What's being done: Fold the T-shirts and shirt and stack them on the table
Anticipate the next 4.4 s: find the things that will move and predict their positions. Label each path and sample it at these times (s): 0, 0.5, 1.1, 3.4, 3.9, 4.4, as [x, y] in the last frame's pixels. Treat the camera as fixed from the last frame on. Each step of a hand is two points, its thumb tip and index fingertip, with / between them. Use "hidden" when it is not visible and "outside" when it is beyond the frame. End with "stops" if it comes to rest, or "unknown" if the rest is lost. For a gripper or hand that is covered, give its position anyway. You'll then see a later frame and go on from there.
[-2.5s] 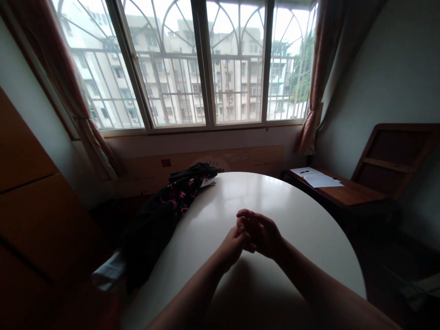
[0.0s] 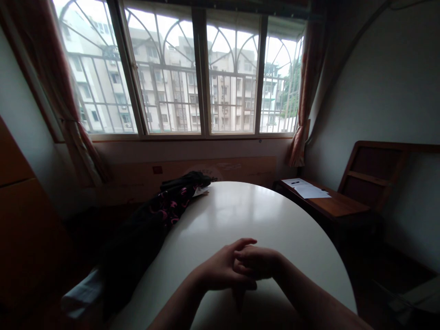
black T-shirt with pink lettering: [148, 229] [148, 229] [148, 229] [229, 265] [233, 255] [230, 266]
left hand: [252, 290]/[258, 244] [248, 269]/[256, 247] [247, 263]/[250, 238] [224, 238]/[229, 235] [204, 231]/[201, 219] [182, 214]/[184, 210]
right hand: [232, 250]/[239, 266] [238, 256]/[234, 270] [229, 248]/[223, 252] [243, 250]/[232, 226] [318, 209]/[308, 202] [301, 201]/[316, 191]

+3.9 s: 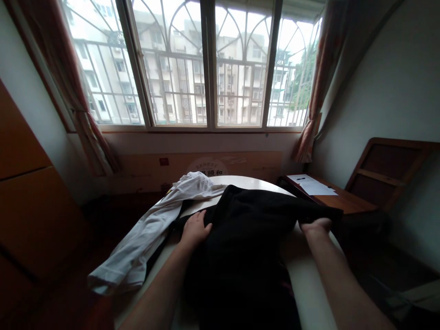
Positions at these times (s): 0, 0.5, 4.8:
black T-shirt with pink lettering: [239, 247] [238, 257] [256, 257]
left hand: [211, 223]/[208, 212] [191, 207]/[192, 202] [210, 323]/[212, 318]
right hand: [325, 208]/[314, 200] [309, 199]/[325, 190] outside/[275, 320]

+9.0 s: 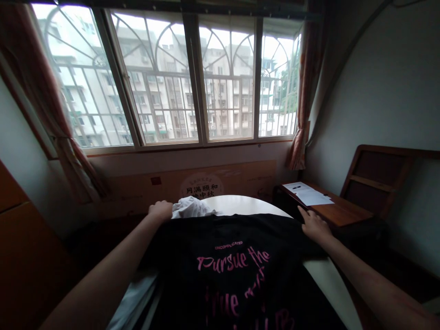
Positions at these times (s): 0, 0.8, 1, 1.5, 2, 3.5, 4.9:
black T-shirt with pink lettering: [235, 280] [230, 275] [229, 272] [229, 264] [231, 267] [236, 263] [240, 271]
left hand: [175, 211]/[173, 211] [205, 221]/[206, 220] [203, 208]/[204, 207] [208, 197]/[209, 195] [220, 208]/[219, 204] [222, 209]/[218, 207] [228, 213]/[224, 210]
right hand: [305, 225]/[300, 207] [247, 222]/[247, 217] [249, 212]/[250, 207] [243, 202]/[244, 194] [236, 213]/[238, 205] [293, 197]/[293, 198] unknown

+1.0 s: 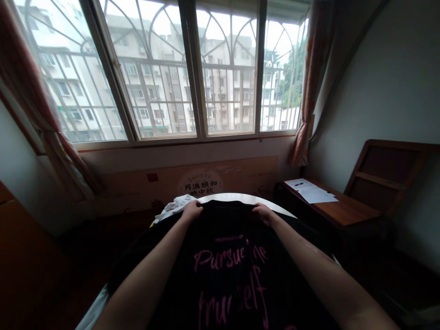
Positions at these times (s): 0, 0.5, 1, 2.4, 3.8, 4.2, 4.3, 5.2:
black T-shirt with pink lettering: [228, 280] [228, 269] [230, 272] [236, 267] [240, 277] [239, 306] [240, 312] outside
left hand: [200, 209]/[202, 207] [206, 196]/[206, 193] [219, 207]/[218, 203] [221, 208]/[216, 206] [227, 214]/[223, 209] [227, 289]/[232, 279] outside/[222, 329] outside
right hand: [250, 212]/[251, 207] [244, 202]/[245, 193] [236, 213]/[238, 204] [298, 196]/[297, 197] unknown

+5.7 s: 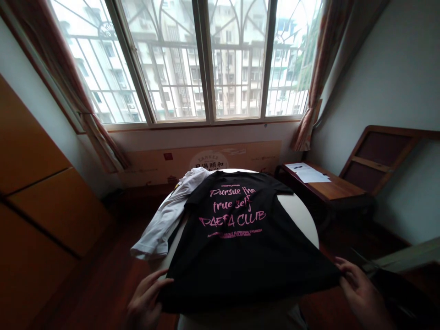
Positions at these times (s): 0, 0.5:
left hand: [157, 297]/[170, 282] [153, 305]/[162, 273]
right hand: [338, 274]/[337, 270] [331, 284]/[320, 257]

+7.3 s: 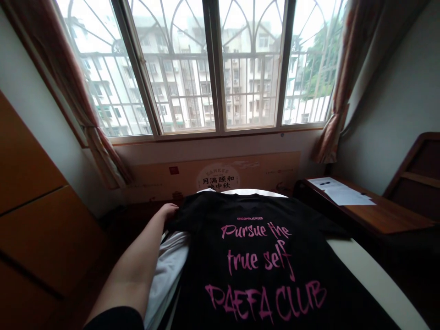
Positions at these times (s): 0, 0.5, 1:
left hand: [182, 203]/[179, 207] [172, 201]/[170, 200] [212, 194]/[213, 192]

